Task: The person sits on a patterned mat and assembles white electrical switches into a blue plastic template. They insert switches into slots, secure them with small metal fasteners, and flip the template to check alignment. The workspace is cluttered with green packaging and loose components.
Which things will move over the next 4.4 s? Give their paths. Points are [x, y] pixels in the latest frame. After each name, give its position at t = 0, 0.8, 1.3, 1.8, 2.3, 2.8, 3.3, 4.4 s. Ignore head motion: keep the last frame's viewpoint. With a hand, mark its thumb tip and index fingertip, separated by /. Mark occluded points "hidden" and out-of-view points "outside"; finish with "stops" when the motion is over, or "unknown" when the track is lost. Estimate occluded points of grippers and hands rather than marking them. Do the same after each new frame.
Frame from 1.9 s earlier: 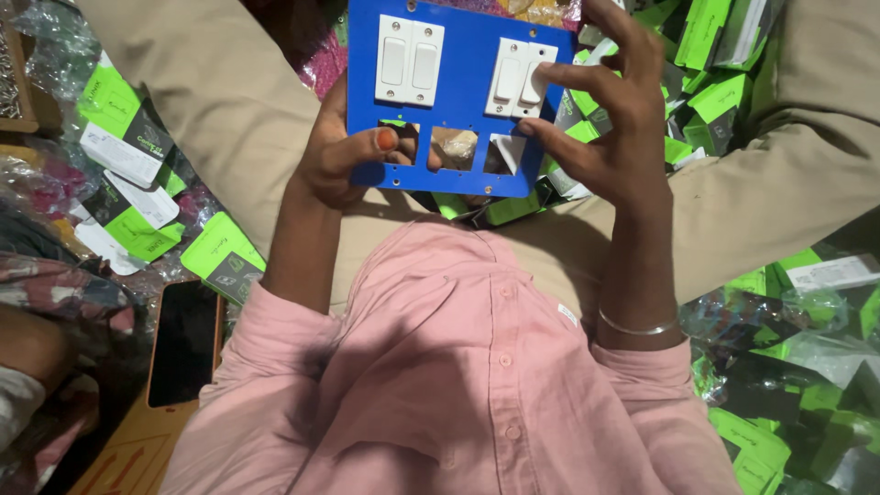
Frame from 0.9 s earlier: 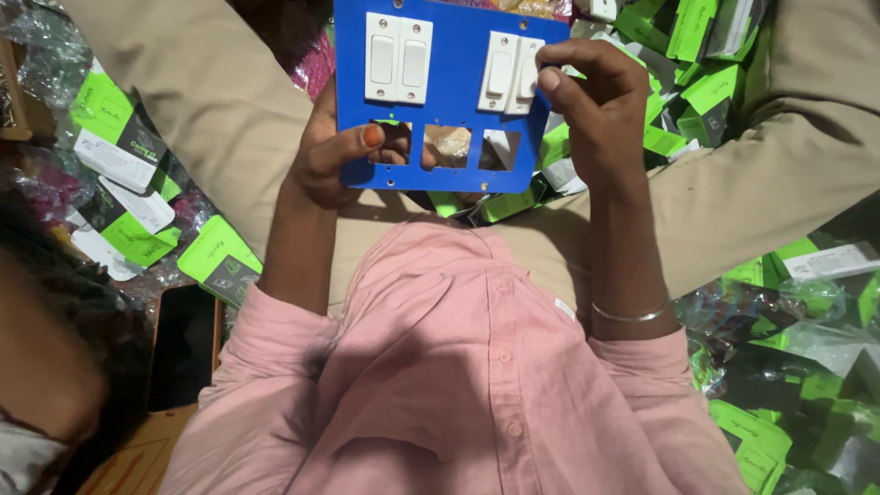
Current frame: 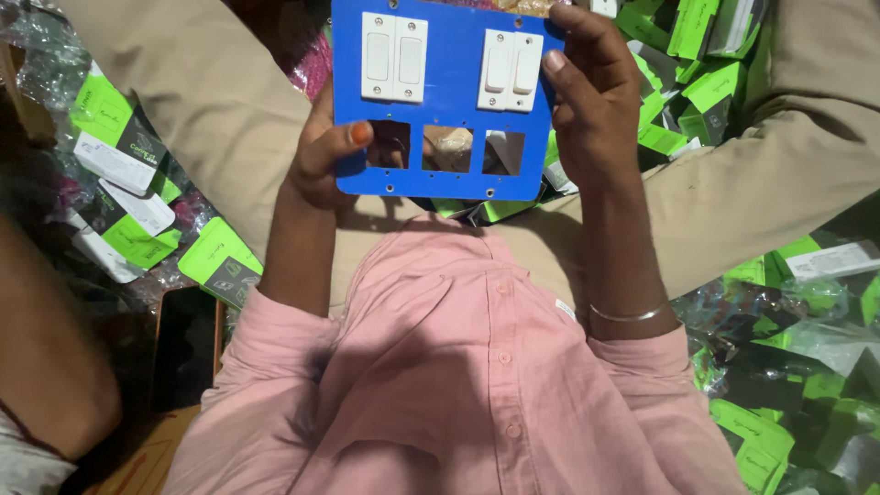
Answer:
blue plastic switch plate: [445, 102] [389, 196] [382, 202] [383, 213] [396, 207] [395, 204] [383, 213] [387, 218]
white rocker switch: [525, 71] [443, 156] [432, 164] [433, 184] [440, 169] [441, 166] [438, 180] [447, 186]
left hand: [365, 130]/[387, 62] [426, 141]/[412, 121] [416, 153]/[404, 133] [418, 175]/[410, 161] [427, 161]/[418, 149] [427, 158]/[417, 146] [422, 169]/[410, 155] [436, 172]/[426, 155]
right hand: [551, 62]/[559, 21] [464, 147]/[464, 111] [482, 99]/[478, 73] outside outside outside [515, 47]/[514, 30] [451, 185]/[452, 164]

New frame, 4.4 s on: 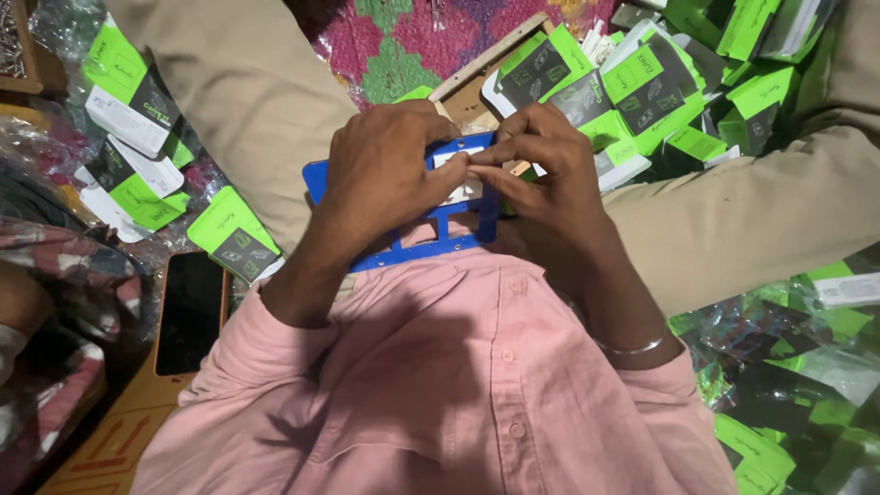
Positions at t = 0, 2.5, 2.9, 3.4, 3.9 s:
left hand: [460, 160]/[451, 141] [447, 181]/[434, 163] [453, 166]/[444, 145] [460, 171]/[455, 151] [459, 173]/[453, 153]
right hand: [475, 175]/[478, 153] [556, 88]/[567, 79] [484, 216]/[494, 194] [476, 216]/[497, 202] [476, 215]/[497, 180]

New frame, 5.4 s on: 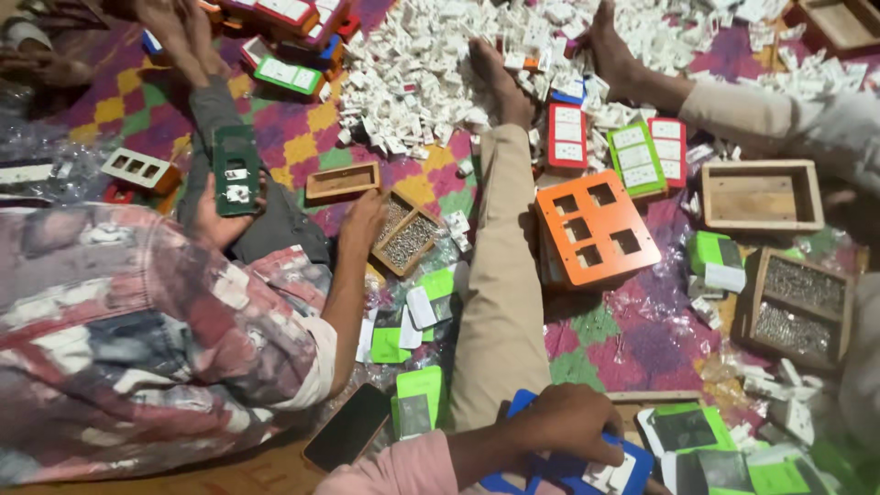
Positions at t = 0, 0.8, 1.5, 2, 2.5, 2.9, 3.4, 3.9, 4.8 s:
blue plastic switch plate: [567, 456] [563, 455] [566, 460] [566, 464] [556, 473] [554, 482] [562, 476] [562, 467] [554, 466]
white rocker switch: [622, 473] [619, 475] [620, 478] [620, 478] [617, 485] [608, 488] [608, 486] [608, 477] [595, 464]
left hand: [613, 462]/[613, 438] [612, 466]/[612, 441] [614, 467]/[614, 444] [614, 466]/[614, 441] [619, 469]/[612, 442] [613, 473]/[597, 451] [613, 468]/[596, 451] [611, 460]/[594, 445] [590, 441]/[577, 436]
right hand: [606, 470]/[617, 450] [615, 479]/[625, 459] [612, 478]/[622, 459] [611, 490]/[622, 471] outside/[615, 490] outside/[822, 483] [785, 344]/[792, 341] [789, 333]/[788, 334] [795, 329]/[800, 322]

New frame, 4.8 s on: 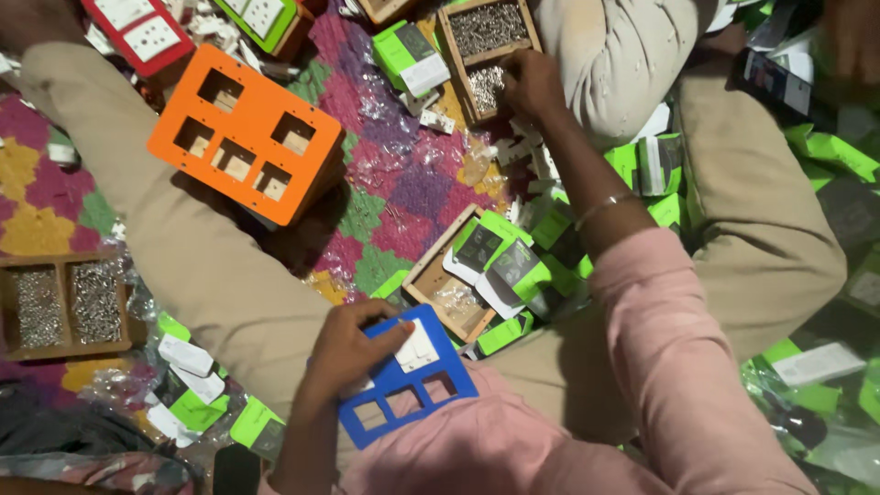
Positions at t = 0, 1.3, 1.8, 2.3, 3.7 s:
blue plastic switch plate: [395, 377] [412, 380] [419, 376] [418, 374] [437, 379]
left hand: [405, 332]/[398, 330] [385, 312]/[412, 294] [391, 319]/[414, 298] [396, 317]/[413, 299] [422, 328]/[430, 277]
right hand: [497, 70]/[497, 59] [421, 324]/[416, 310] [422, 321]/[423, 311] [426, 326]/[428, 314] [445, 319]/[434, 304]

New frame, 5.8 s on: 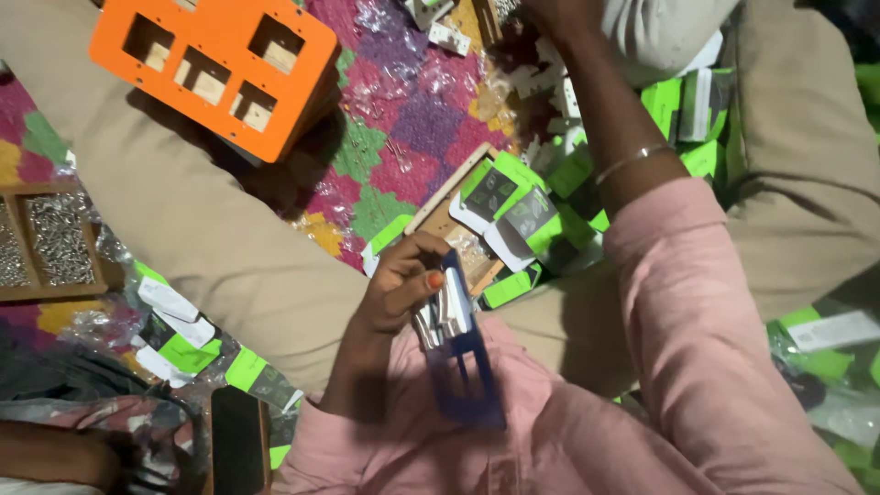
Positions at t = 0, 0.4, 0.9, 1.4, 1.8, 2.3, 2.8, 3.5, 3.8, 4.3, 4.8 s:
blue plastic switch plate: [461, 341] [476, 349] [475, 360] [454, 342] [459, 347] [460, 343] [460, 348] [462, 356] [465, 364] stops
white rocker switch: [458, 300] [479, 309] [485, 314] [453, 296] [458, 301] [459, 298] [460, 299] [465, 308] [470, 315] stops
left hand: [436, 279]/[444, 257] [466, 341]/[473, 270] [472, 355]/[483, 288] [446, 332]/[464, 259] [447, 337]/[470, 264] [450, 335]/[470, 260] [452, 337]/[471, 259] [457, 337]/[480, 253] [457, 340]/[484, 246] [461, 339]/[487, 254] [463, 337]/[487, 258]

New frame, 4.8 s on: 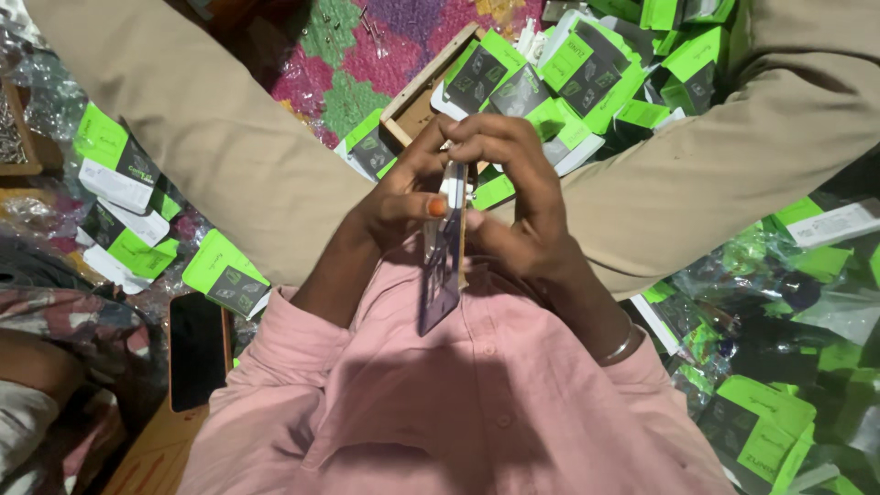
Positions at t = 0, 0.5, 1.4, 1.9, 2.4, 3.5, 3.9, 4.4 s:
blue plastic switch plate: [444, 234] [445, 237] [440, 238] [423, 219] [373, 225] [387, 210] [391, 175] [415, 197]
white rocker switch: [454, 184] [452, 187] [444, 186] [426, 174] hidden hidden [399, 135] [419, 128]
left hand: [441, 208]/[470, 134] [439, 209]/[468, 134] [431, 206]/[463, 128] [412, 205]/[429, 145] [384, 198]/[381, 210] [372, 192]/[391, 153] [368, 145]/[409, 84] [408, 146]/[437, 85]
right hand: [465, 204]/[461, 158] [460, 211]/[459, 155] [464, 207]/[450, 158] [471, 150]/[452, 106] outside [557, 6]/outside [427, 155]/[407, 51] [431, 148]/[418, 86]

